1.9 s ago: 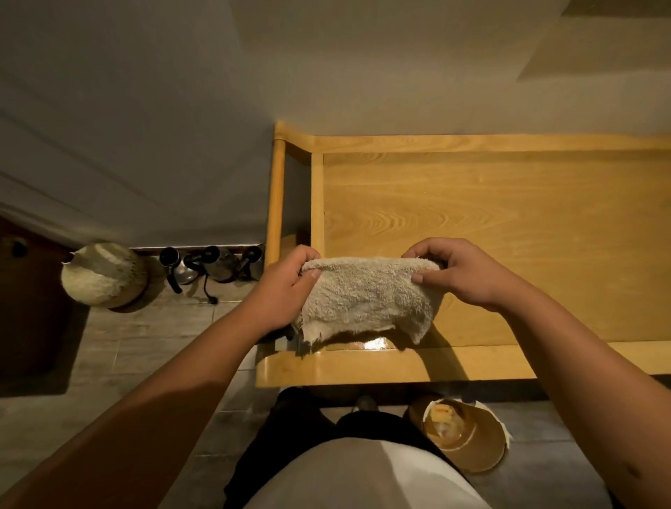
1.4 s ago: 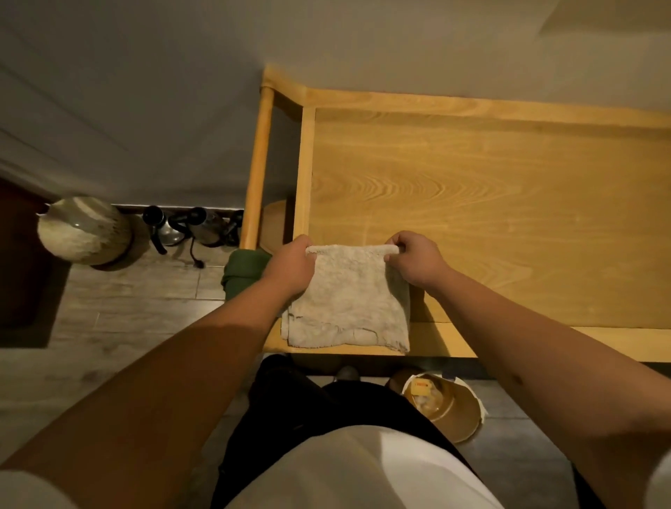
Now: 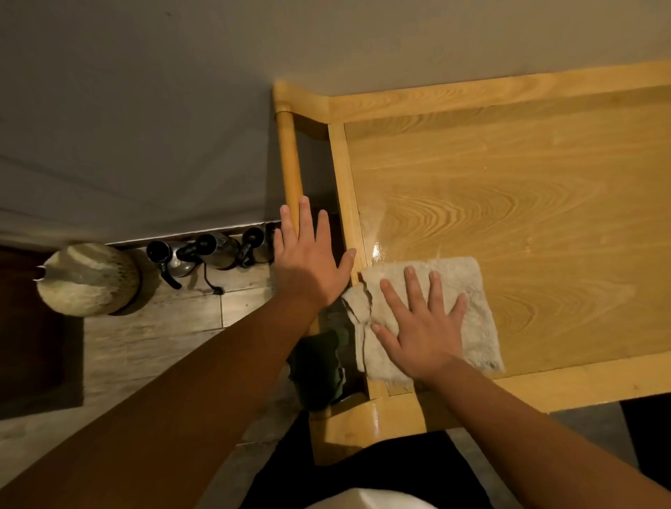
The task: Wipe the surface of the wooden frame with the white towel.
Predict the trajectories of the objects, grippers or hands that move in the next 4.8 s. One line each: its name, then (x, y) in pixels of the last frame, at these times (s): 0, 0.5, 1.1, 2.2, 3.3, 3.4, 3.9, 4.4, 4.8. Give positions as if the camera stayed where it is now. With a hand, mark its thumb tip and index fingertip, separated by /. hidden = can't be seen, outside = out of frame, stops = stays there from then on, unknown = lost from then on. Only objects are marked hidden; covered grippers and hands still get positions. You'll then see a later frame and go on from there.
white towel: (425, 317) (390, 177) (383, 129) (438, 375) (458, 182) (452, 164) (440, 122) (455, 147) (502, 275)
left hand: (350, 248)/(319, 212) (348, 251)/(326, 212) (347, 252)/(325, 222) (412, 263)/(399, 232) (410, 264)/(400, 233) (412, 265)/(403, 229) stops
right hand: (375, 321)/(386, 280) (347, 177)/(355, 146) (344, 133)/(349, 105) (398, 394)/(400, 347) (420, 187)/(423, 154) (415, 170)/(418, 138) (404, 125)/(408, 97) (423, 159)/(420, 127) (467, 292)/(464, 253)

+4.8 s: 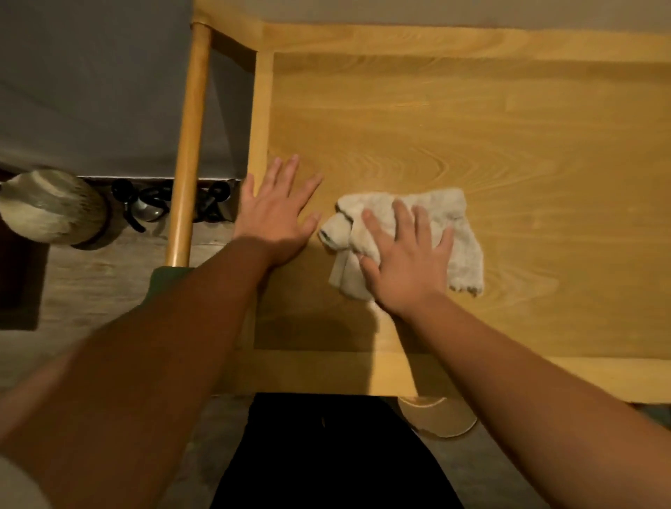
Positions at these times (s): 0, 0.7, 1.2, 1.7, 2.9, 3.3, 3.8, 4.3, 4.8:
white towel: (405, 241) (456, 339) (466, 129) (463, 59) (494, 348) (493, 342) (494, 343) (546, 277) (521, 106)
left hand: (316, 212)/(315, 172) (400, 205)/(381, 164) (397, 213)/(380, 168) (400, 210)/(380, 168) (402, 207)/(382, 163) (484, 216)/(463, 170) (483, 219)/(462, 177) (477, 213)/(462, 172) (474, 211)/(464, 170)
right hand: (363, 254)/(370, 211) (414, 346)/(421, 295) (422, 124)/(432, 94) (423, 50)/(438, 24) (451, 353)/(458, 307) (449, 356)/(459, 304) (446, 352)/(456, 302) (499, 272)/(506, 234) (487, 102)/(493, 72)

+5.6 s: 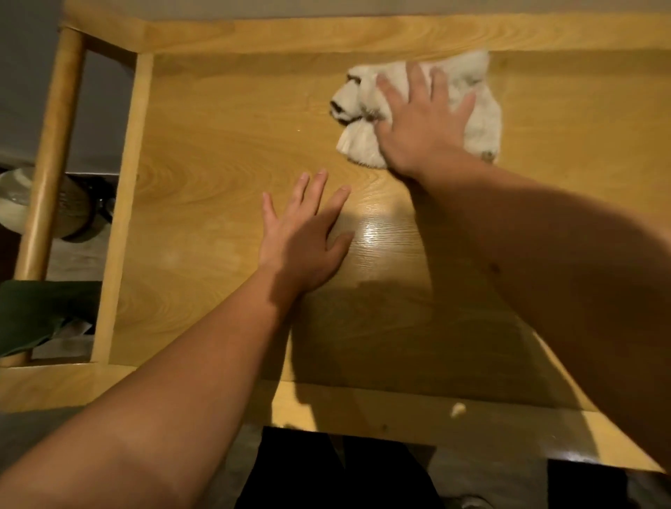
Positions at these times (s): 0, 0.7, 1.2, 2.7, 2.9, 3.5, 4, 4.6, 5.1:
white towel: (419, 110) (445, 372) (518, 369) (521, 116) (531, 189) (556, 367) (554, 362) (593, 160) (591, 49)
left hand: (347, 231)/(343, 187) (355, 220)/(341, 183) (464, 240)/(439, 189) (459, 242)/(437, 191) (456, 242)/(437, 194) (462, 236)/(432, 193) (533, 218)/(521, 169) (522, 216)/(509, 176) (523, 220)/(513, 172)
right hand: (381, 119)/(385, 77) (400, 383)/(412, 332) (468, 359)/(481, 313) (479, 123)/(484, 82) (488, 197)/(494, 152) (509, 368)/(521, 320) (504, 362)/(530, 313) (551, 150)/(563, 114) (552, 42)/(567, 19)

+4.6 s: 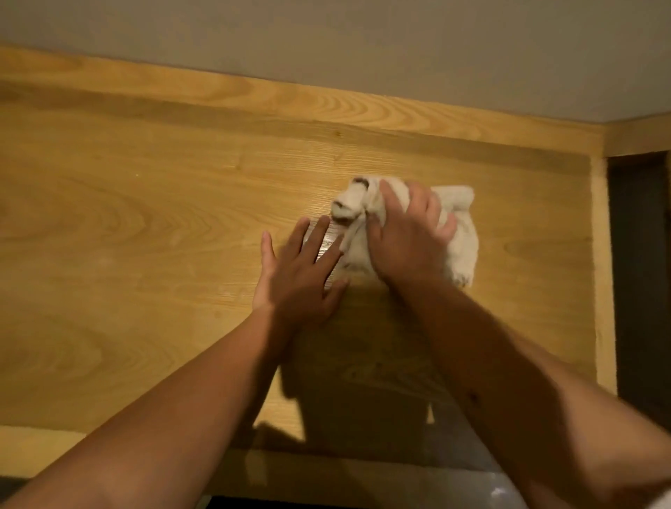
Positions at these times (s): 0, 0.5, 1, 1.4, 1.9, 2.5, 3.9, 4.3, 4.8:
white towel: (407, 231) (418, 131) (423, 285) (441, 444) (481, 446) (481, 238) (505, 434) (525, 478) (560, 324)
left hand: (343, 276)/(339, 238) (345, 280)/(341, 235) (340, 271)/(342, 235) (390, 264)/(363, 229) (431, 301)/(417, 250) (425, 298)/(412, 253) (429, 303)/(417, 255) (510, 321)/(497, 272) (492, 321)/(492, 272)
right hand: (372, 218)/(386, 187) (383, 121)/(402, 102) (388, 294)/(395, 258) (404, 451)/(414, 405) (432, 432)/(455, 385) (442, 228)/(455, 196) (462, 435)/(482, 388) (482, 473)/(511, 421) (519, 310)/(537, 277)

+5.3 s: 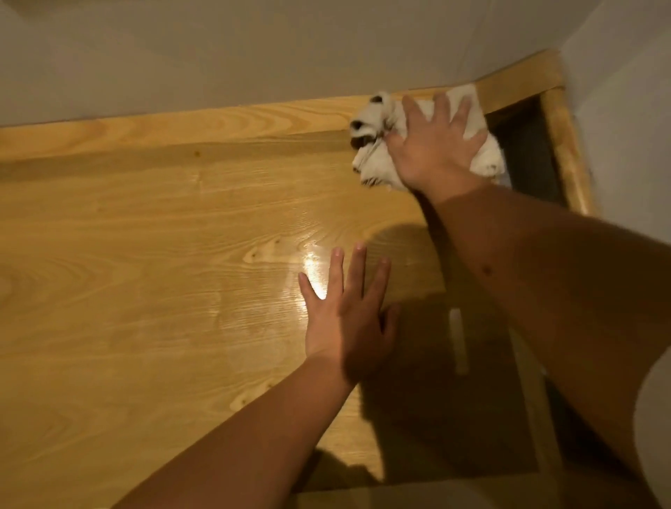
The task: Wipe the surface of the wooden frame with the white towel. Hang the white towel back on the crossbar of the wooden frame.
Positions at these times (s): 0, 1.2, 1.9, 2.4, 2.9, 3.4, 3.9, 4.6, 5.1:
white towel: (428, 139) (399, 491) outside outside outside outside outside outside outside
left hand: (392, 302)/(379, 258) (353, 469)/(330, 414) outside outside outside outside outside outside outside
right hand: (389, 131)/(409, 99) outside/(367, 446) (348, 480)/(350, 481) outside outside outside outside outside outside

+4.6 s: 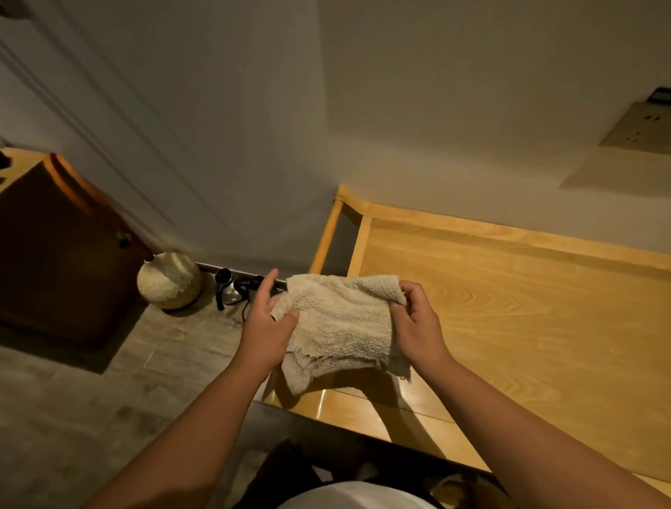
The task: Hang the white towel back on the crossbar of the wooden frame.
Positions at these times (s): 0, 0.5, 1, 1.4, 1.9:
white towel: (342, 323) (317, 267) (318, 271) (312, 255) (313, 256)
left hand: (295, 311)/(276, 269) (283, 253)/(282, 224) (299, 261)/(294, 242) (310, 271)/(313, 253) (311, 281)/(309, 246)
right hand: (390, 302)/(387, 287) (356, 257)/(354, 248) (347, 261)/(357, 258) (311, 249)/(331, 247) (309, 250)/(341, 240)

